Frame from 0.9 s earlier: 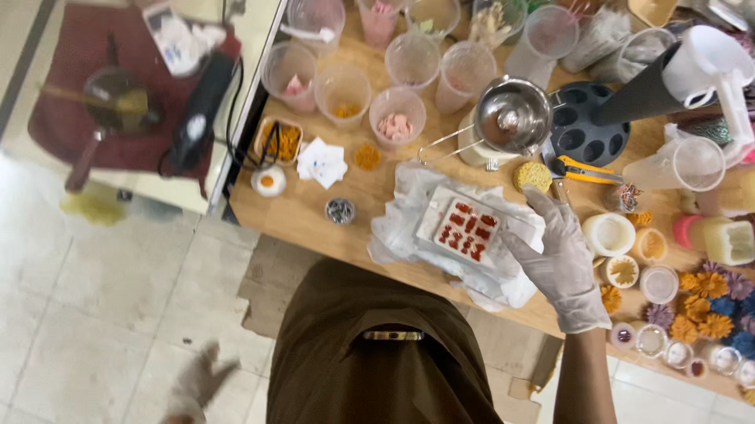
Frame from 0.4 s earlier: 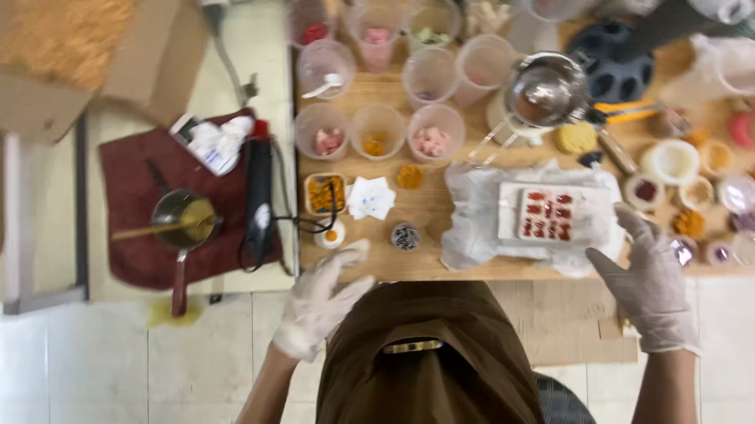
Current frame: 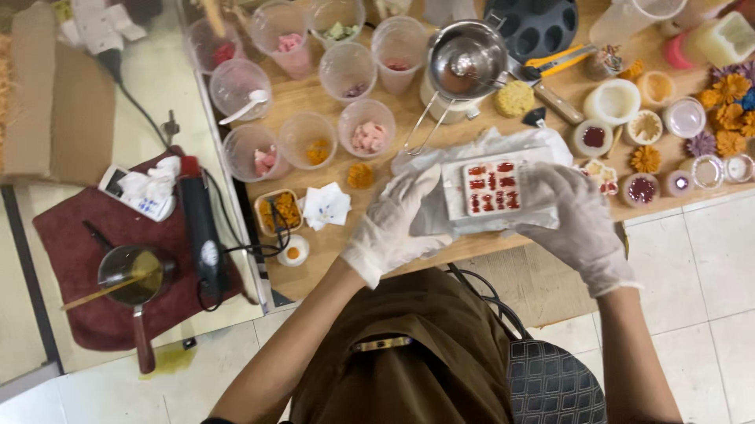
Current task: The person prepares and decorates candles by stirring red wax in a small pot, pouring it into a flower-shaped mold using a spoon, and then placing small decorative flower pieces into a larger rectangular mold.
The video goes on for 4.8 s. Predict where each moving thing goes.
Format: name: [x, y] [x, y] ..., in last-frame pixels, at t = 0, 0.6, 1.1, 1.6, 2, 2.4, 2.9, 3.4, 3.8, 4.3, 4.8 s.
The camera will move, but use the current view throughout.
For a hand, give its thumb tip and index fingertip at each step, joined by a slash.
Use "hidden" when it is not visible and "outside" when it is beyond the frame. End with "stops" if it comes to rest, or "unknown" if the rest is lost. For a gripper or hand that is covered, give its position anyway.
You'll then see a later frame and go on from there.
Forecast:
white square mold with red wax shapes: [492, 188] [502, 185] [497, 196] [485, 202] [482, 204] [480, 201] [481, 204] [474, 213] [441, 247] [383, 292] [351, 302]
left hand: [445, 246]/[436, 173] [473, 233]/[461, 160] [460, 240]/[468, 172] [456, 241]/[461, 167] [455, 239]/[456, 175] [460, 244]/[455, 173] [460, 242]/[456, 174] [453, 249]/[451, 182] [430, 274]/[421, 205] [388, 316]/[362, 258] [367, 318]/[328, 281]
right hand: [516, 234]/[540, 168] [505, 227]/[512, 157] [495, 245]/[524, 170] [512, 235]/[500, 235] [514, 232]/[502, 231] [514, 229]/[506, 223] [507, 234]/[503, 217] [505, 239]/[500, 222] [484, 261]/[481, 243] [442, 288]/[437, 269] [407, 287]/[401, 272]

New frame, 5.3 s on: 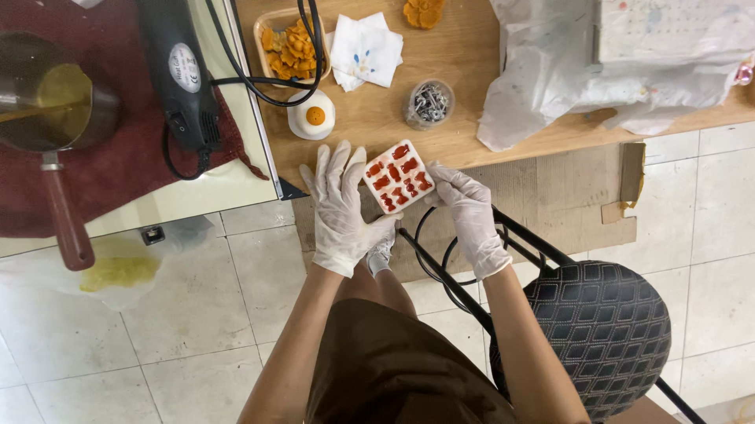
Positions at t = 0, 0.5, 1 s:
white square mold with red wax shapes: [399, 177] [393, 167] [390, 149]
left hand: [399, 218]/[362, 152] [399, 209]/[357, 147] [407, 188]/[351, 137]
right hand: [438, 183]/[431, 168] [426, 182]/[427, 159] [422, 171]/[427, 144]

